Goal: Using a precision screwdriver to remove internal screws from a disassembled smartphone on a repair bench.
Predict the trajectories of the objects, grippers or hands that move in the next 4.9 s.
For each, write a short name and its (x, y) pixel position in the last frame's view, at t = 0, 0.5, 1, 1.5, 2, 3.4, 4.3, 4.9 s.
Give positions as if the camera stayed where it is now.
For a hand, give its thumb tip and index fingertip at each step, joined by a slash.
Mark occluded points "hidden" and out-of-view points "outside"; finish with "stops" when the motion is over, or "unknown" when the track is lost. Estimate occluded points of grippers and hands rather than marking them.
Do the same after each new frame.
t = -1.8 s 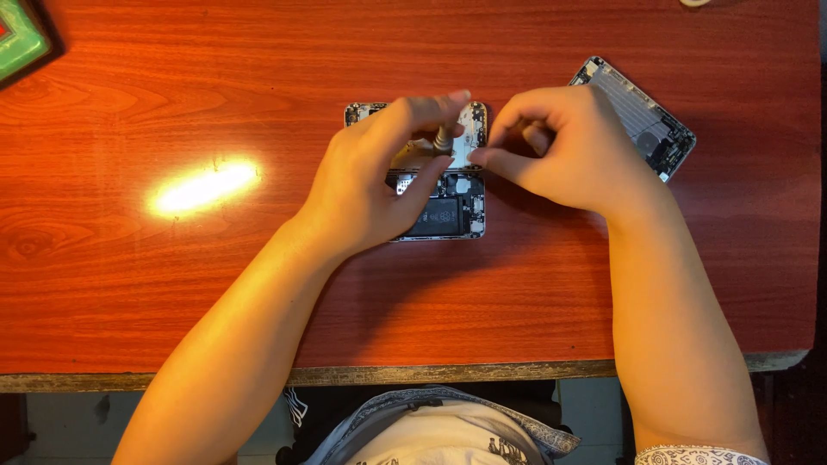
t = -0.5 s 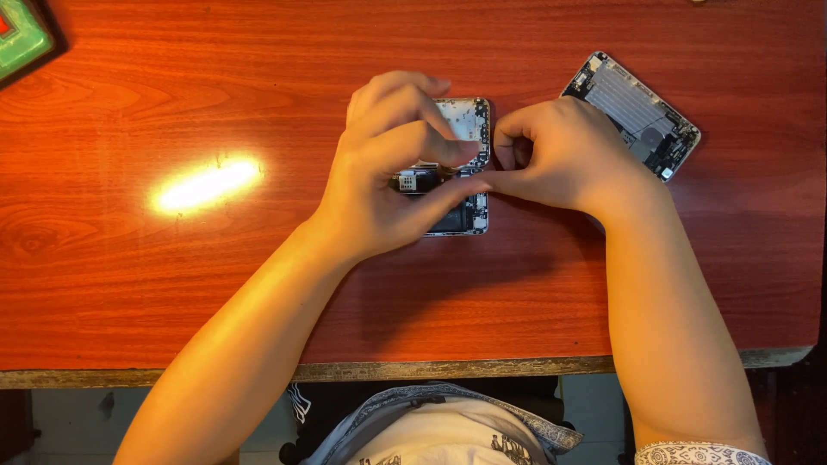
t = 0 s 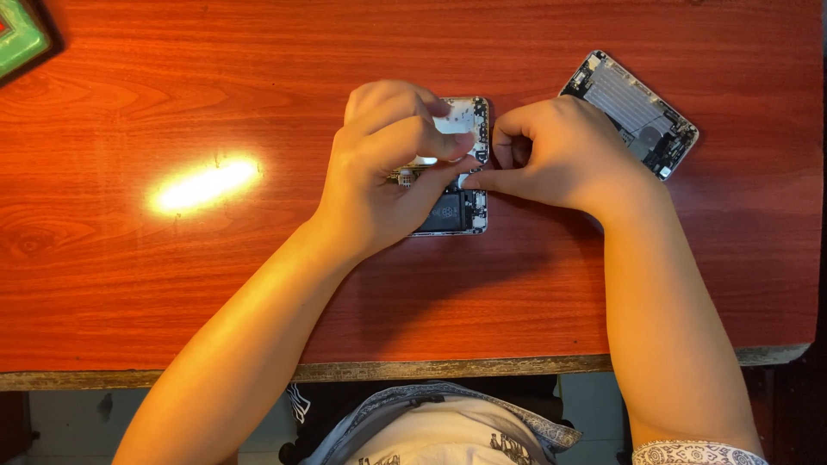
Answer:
silver precision screwdriver: hidden (396, 78) (418, 96) (420, 96) (428, 104) (437, 117) (435, 112) (394, 77)
left hand: (473, 145)/(451, 161) (403, 99)/(375, 22) (421, 119)/(413, 44) (429, 118)/(411, 44) (434, 124)/(422, 48) (435, 134)/(438, 68) (434, 132)/(429, 58) (411, 92)/(360, 17)
right hand: (467, 185)/(523, 179) (471, 159)/(495, 154) (471, 141)/(496, 121) (445, 165)/(445, 136) (441, 162)/(453, 156) (445, 161)/(450, 160) (443, 165)/(450, 160) (479, 125)/(480, 118)

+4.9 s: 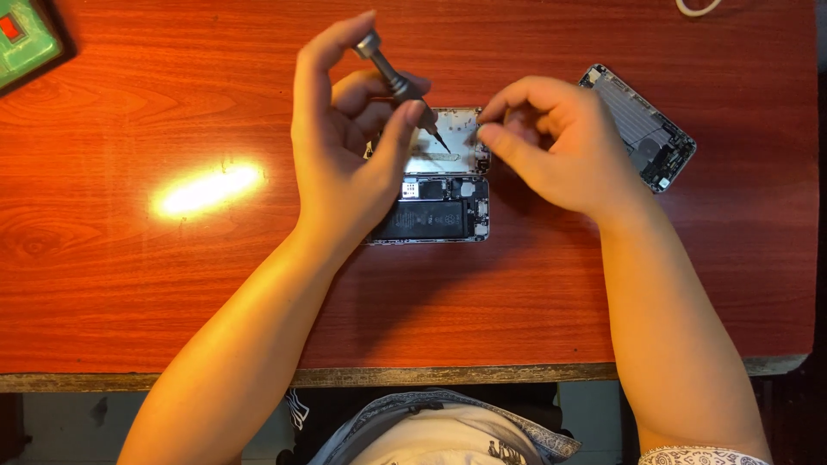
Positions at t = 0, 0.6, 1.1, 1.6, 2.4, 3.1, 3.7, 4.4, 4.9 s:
silver precision screwdriver: (402, 89) (415, 106) (377, 126) (403, 141) (466, 188) hidden hidden (367, 94) (378, 100)
left hand: (418, 104)/(370, 32) (431, 120)/(404, 55) (394, 137)/(341, 74) (419, 156)/(372, 92) (469, 210)/(469, 154) (526, 224)/(519, 234) (479, 211)/(510, 230) (379, 114)/(330, 43) (391, 119)/(350, 52)
right hand: (482, 135)/(483, 128) (481, 142)/(501, 145) (468, 190)/(518, 178) (468, 185)/(507, 181) (478, 192)/(507, 182) (498, 194)/(511, 185) (491, 196)/(505, 178) (481, 190)/(507, 181) (480, 181)/(508, 176)

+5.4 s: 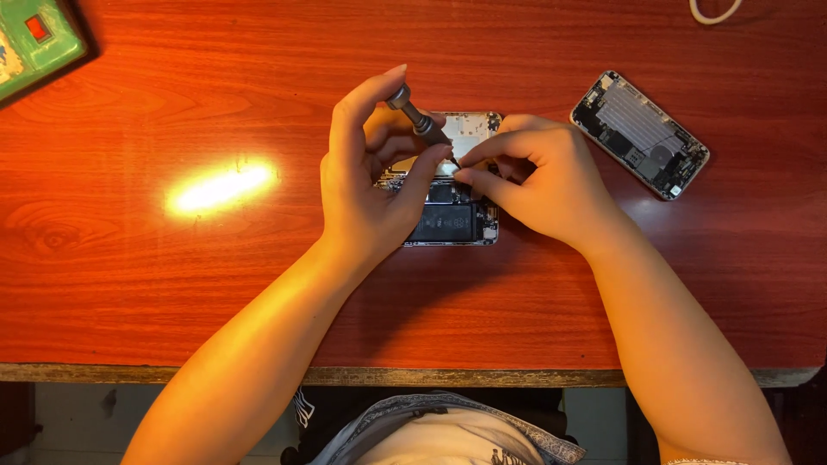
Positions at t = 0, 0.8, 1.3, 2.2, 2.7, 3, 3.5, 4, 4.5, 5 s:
silver precision screwdriver: (424, 127) (442, 141) (435, 139) (471, 193) (476, 205) (479, 209) (451, 178) (420, 143) (385, 104) (393, 110)
left hand: (443, 150)/(402, 80) (452, 160)/(433, 99) (447, 160)/(414, 97) (475, 214)/(467, 160) (477, 228)/(475, 176) (477, 229)/(481, 184) (520, 243)/(518, 269) (484, 228)/(507, 252) (397, 126)/(352, 59) (407, 131)/(369, 65)
right hand: (457, 177)/(463, 166) (461, 180)/(467, 178) (463, 179)/(468, 175) (488, 194)/(530, 188) (487, 202)/(531, 192) (489, 202)/(530, 192) (503, 202)/(530, 194) (493, 205)/(538, 194) (499, 186)/(526, 189) (508, 164)/(505, 165)

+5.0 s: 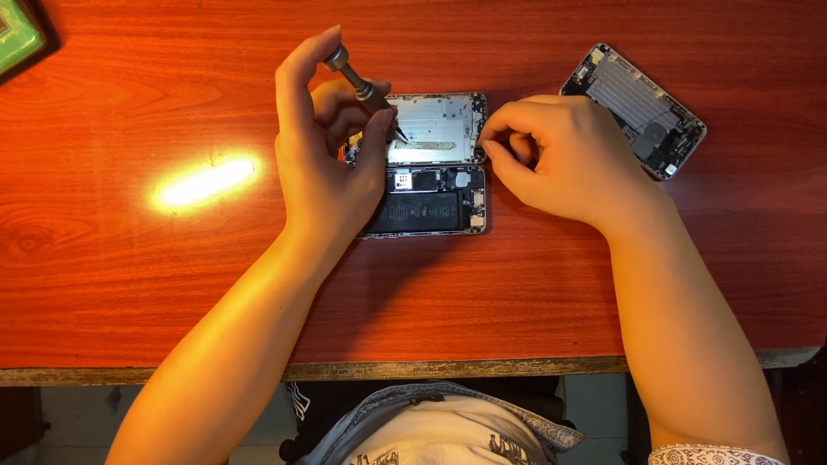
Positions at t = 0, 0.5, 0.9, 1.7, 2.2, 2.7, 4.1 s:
silver precision screwdriver: (366, 93) (368, 93) (369, 93) (395, 110) (404, 120) (416, 130) (389, 112)
left hand: (384, 116)/(335, 44) (384, 116)/(340, 45) (382, 118)/(343, 46) (412, 134)/(366, 60) (419, 143)/(381, 71) (427, 151)/(404, 88) (410, 136)/(358, 61)
right hand: (494, 147)/(491, 148) (474, 153)/(465, 141) (465, 161)/(463, 145) (430, 166)/(440, 162) (435, 169)/(446, 167) (444, 175)/(448, 171) (482, 159)/(489, 161)

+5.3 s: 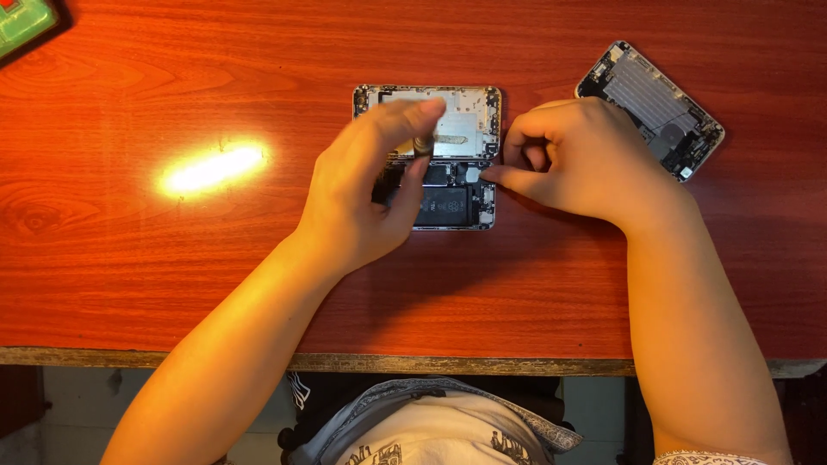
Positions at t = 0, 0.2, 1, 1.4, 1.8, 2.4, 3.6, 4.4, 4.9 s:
silver precision screwdriver: (424, 141) (423, 140) (421, 137) (420, 136) (413, 148) hidden (378, 98) hidden hidden
left hand: (429, 157)/(430, 109) (456, 147)/(440, 142) (454, 144)/(423, 153) (424, 158)/(430, 98) (436, 153)/(414, 124) (439, 130)/(403, 144) (398, 115)/(350, 40) (454, 153)/(424, 159) (441, 137)/(414, 148)

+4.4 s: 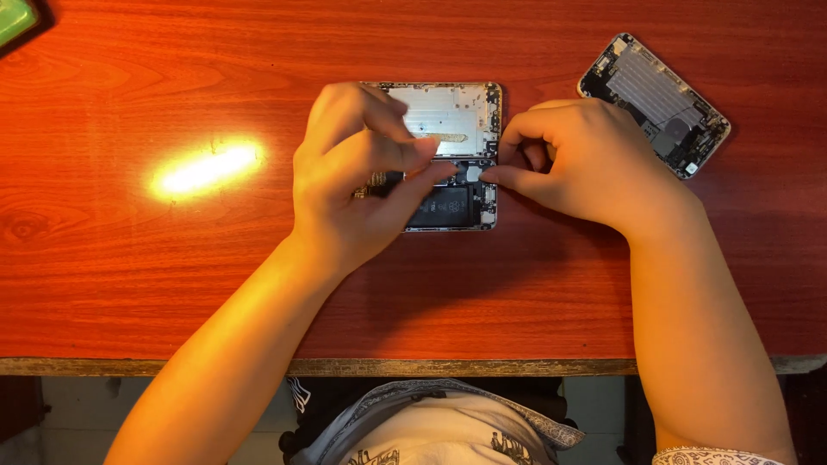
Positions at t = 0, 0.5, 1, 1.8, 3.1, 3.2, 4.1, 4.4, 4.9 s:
silver precision screwdriver: hidden hidden (425, 131) (390, 106) (403, 109) (403, 109) (409, 118) (412, 120) (478, 175)
left hand: (454, 153)/(423, 161) (440, 136)/(412, 149) (419, 149)/(443, 89) (407, 134)/(369, 48) (431, 138)/(369, 52) (431, 137)/(370, 51) (436, 146)/(377, 61) (437, 150)/(384, 65) (478, 202)/(479, 142)
right hand: (489, 180)/(516, 172) (488, 180)/(522, 176) (494, 178)/(517, 174) (490, 180)/(511, 171) (452, 174)/(455, 162) (451, 174)/(456, 166) (448, 177)/(457, 171) (450, 179)/(457, 171) (493, 180)/(519, 185)

